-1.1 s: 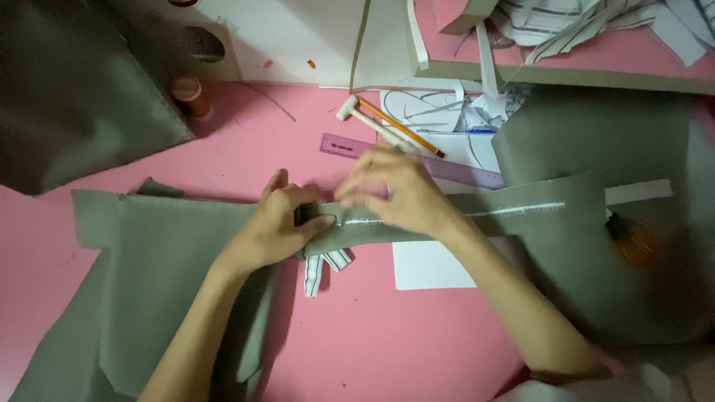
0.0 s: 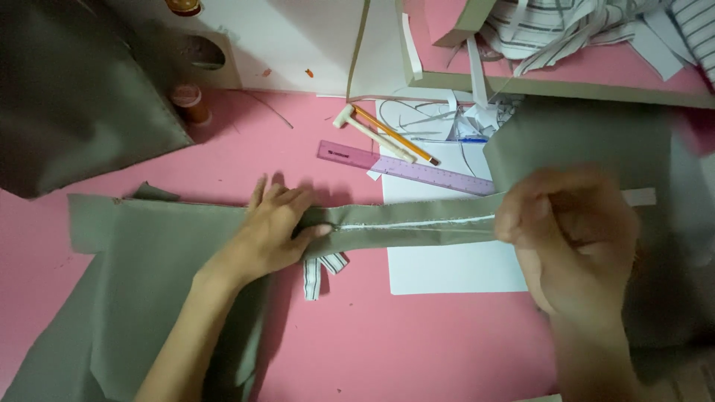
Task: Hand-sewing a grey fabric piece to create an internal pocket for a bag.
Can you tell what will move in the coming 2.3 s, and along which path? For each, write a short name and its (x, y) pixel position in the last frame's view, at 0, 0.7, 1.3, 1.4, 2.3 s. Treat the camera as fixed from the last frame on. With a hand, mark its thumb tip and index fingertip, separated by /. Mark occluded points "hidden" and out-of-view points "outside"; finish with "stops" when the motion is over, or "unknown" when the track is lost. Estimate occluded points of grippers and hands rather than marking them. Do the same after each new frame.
sewing needle with thread: (498, 232) (337, 242) (337, 235) stops
left hand: (323, 231)/(313, 213) (314, 236)/(308, 227) (318, 235)/(306, 228) (320, 235)/(308, 229) (319, 246)/(317, 240)
right hand: (531, 198)/(527, 203) (345, 250)/(345, 243) (344, 245)/(343, 240) (343, 244)/(343, 240) (340, 236)/(347, 247)

